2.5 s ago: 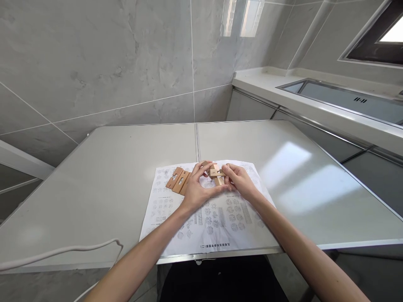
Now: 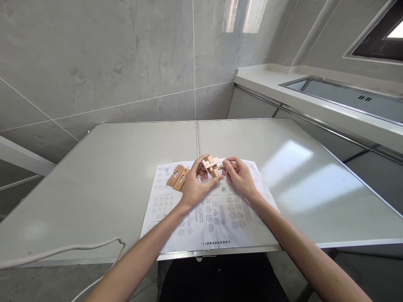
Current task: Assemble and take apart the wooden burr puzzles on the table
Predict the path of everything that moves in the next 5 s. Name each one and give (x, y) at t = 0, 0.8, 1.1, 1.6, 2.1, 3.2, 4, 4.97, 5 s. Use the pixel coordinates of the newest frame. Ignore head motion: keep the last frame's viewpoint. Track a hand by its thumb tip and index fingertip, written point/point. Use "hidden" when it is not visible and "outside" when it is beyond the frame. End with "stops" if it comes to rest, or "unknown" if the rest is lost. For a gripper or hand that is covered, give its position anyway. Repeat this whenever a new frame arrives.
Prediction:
small light wooden burr puzzle: (212, 167) (213, 172) (215, 169) (217, 170) (245, 158) (249, 161) stops
flat notched wooden slat: (174, 175) (174, 175) (174, 175) (174, 175) (174, 175) (174, 175) (175, 172) (195, 191) (195, 191)
flat slotted wooden slat: (181, 180) (181, 180) (181, 180) (181, 180) (181, 180) (181, 180) (183, 174) (201, 198) (201, 198)
flat notched wooden slat: (184, 187) (184, 187) (184, 187) (184, 187) (184, 187) (184, 187) (190, 178) (205, 207) (205, 207)
left hand: (224, 177)/(211, 156) (225, 181)/(217, 161) (226, 180)/(215, 158) (226, 184)/(218, 158) (225, 184)/(218, 167) (225, 187)/(225, 175) (189, 193)/(188, 177) (195, 205)/(194, 204) (195, 205)/(194, 204)
right hand: (224, 161)/(223, 166) (219, 172)/(220, 171) (226, 163)/(221, 164) (225, 163)/(229, 178) (252, 153)/(259, 165) (265, 166)/(268, 176) (266, 200)/(264, 212) (220, 211)/(212, 205) (218, 210)/(211, 204)

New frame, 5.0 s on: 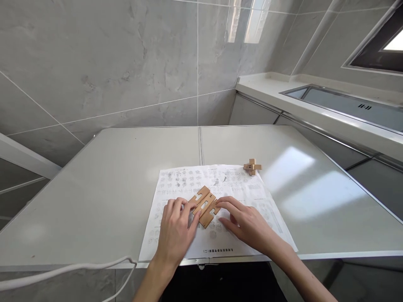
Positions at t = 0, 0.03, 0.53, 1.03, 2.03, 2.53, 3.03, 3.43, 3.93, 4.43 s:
flat slotted wooden slat: (205, 204) (205, 204) (209, 205) (207, 203) (214, 215) (214, 216) (213, 216) (211, 224) (205, 225) (190, 217)
flat notched wooden slat: (210, 213) (210, 213) (220, 221) (219, 213) (214, 213) (213, 215) (212, 215) (210, 222) (209, 231) (192, 230)
left hand: (199, 210)/(198, 209) (199, 210)/(198, 209) (202, 210)/(201, 215) (203, 212)/(204, 207) (204, 225)/(207, 219) (209, 224)/(208, 223) (208, 224)/(207, 223) (189, 217)/(197, 210) (198, 218)/(199, 223) (182, 208)/(188, 218)
right hand: (224, 217)/(216, 211) (222, 216)/(215, 210) (226, 221)/(228, 223) (221, 220)/(226, 228) (216, 219)/(219, 228) (214, 224)/(215, 233) (213, 224)/(213, 232) (218, 219)/(225, 243) (208, 225)/(211, 252) (213, 203)/(205, 193)

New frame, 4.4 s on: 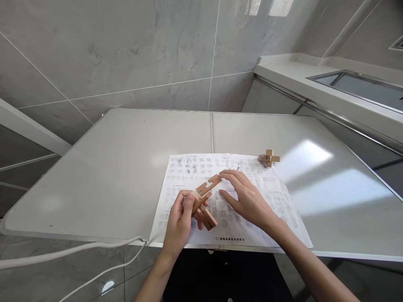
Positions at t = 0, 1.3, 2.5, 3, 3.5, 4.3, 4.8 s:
flat notched wooden slat: (209, 185) (211, 193) (202, 221) (224, 231) (295, 184) (286, 174) (284, 173)
flat slotted wooden slat: (201, 201) (195, 202) (207, 219) (229, 233) (298, 184) (287, 174) (284, 173)
flat notched wooden slat: (205, 215) (204, 215) (208, 219) (230, 229) (296, 185) (287, 174) (284, 173)
left hand: (193, 192)/(199, 203) (194, 192)/(199, 201) (196, 196)/(208, 197) (224, 199)/(236, 206) (183, 186)/(182, 187) (184, 194)/(183, 195) (183, 194)/(183, 195)
right hand: (224, 189)/(217, 180) (223, 186)/(215, 191) (213, 208)/(208, 211) (235, 231)/(230, 245) (298, 191)/(303, 216) (287, 180)/(285, 189) (286, 177)/(286, 190)

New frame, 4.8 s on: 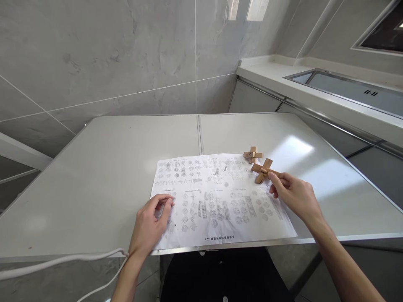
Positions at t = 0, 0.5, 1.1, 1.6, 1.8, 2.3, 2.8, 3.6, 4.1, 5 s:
flat notched wooden slat: (264, 171) (274, 170) stops
flat slotted wooden slat: (264, 171) (273, 170) stops
flat notched wooden slat: (264, 171) (274, 170) stops
left hand: (172, 200)/(172, 201) (172, 200)/(172, 201) (161, 199)/(160, 200) (159, 199)/(158, 200) (159, 198)/(159, 200) (167, 203)/(168, 203) (165, 200)/(164, 199) (166, 200)/(163, 200) (186, 164)/(185, 168) (198, 168)/(198, 172)
right hand: (269, 174)/(270, 186) (268, 202)/(266, 213) (267, 200)/(265, 211) (267, 200)/(265, 211) (267, 200)/(265, 211) (271, 199)/(271, 211) (272, 200)/(271, 210) (272, 200)/(270, 209) (270, 199)/(269, 209) (264, 153)/(270, 159)

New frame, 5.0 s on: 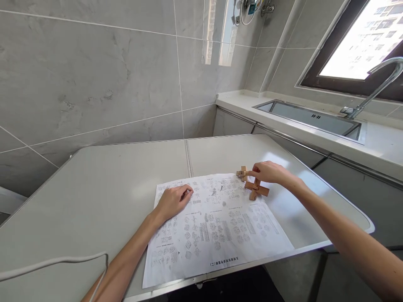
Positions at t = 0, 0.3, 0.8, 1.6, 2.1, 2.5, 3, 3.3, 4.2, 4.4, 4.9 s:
small light wooden burr puzzle: (243, 174) (237, 170) (194, 187) (198, 194) (199, 192) (197, 194) (199, 186) (198, 189) (194, 191) (194, 194) (193, 196)
left hand: (191, 192)/(192, 196) (192, 193)/(193, 196) (198, 199)/(197, 179) (203, 205)/(199, 185) (203, 204)/(198, 186) (203, 207)/(200, 195) (199, 195)/(196, 183) (193, 189)/(194, 188) (185, 195)/(183, 200) (189, 202)/(183, 205) (199, 205)/(201, 188)
right hand: (249, 172)/(255, 177) (241, 169)/(249, 176) (201, 188)/(202, 191) (204, 199)/(204, 197) (204, 196)/(202, 195) (203, 194)/(201, 191) (207, 189)/(205, 185) (204, 192)/(201, 190) (208, 194)/(213, 195) (208, 196)/(212, 197) (201, 200)/(200, 200)

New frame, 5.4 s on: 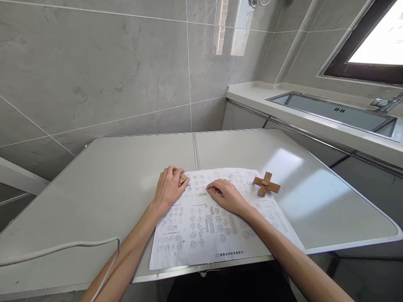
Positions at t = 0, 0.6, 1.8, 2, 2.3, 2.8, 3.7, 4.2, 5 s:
small light wooden burr puzzle: (183, 178) (171, 176) stops
flat notched wooden slat: (266, 185) (266, 185) (213, 174) (207, 180) (202, 182) (198, 183) (209, 183) (210, 186) (208, 186)
flat slotted wooden slat: (265, 185) (265, 185) (211, 172) (203, 178) (198, 180) (197, 181) (195, 178) (196, 180) (190, 177)
flat notched wooden slat: (266, 185) (266, 185) (209, 174) (202, 181) (197, 184) (198, 183) (192, 177) (194, 179) (191, 176)
left hand: (188, 179)/(186, 174) (198, 187)/(202, 185) (199, 186)/(199, 170) (192, 186)/(205, 174) (199, 185)/(207, 177) (202, 188)/(204, 176) (200, 184)/(196, 168) (204, 190)/(195, 167) (184, 172)/(198, 170)
right hand: (209, 190)/(206, 193) (215, 179)/(211, 181) (207, 186)/(203, 195) (202, 194)/(202, 204) (196, 190)/(199, 203) (197, 189)/(207, 206) (201, 182)/(201, 190) (199, 190)/(201, 188) (201, 190)/(201, 186)

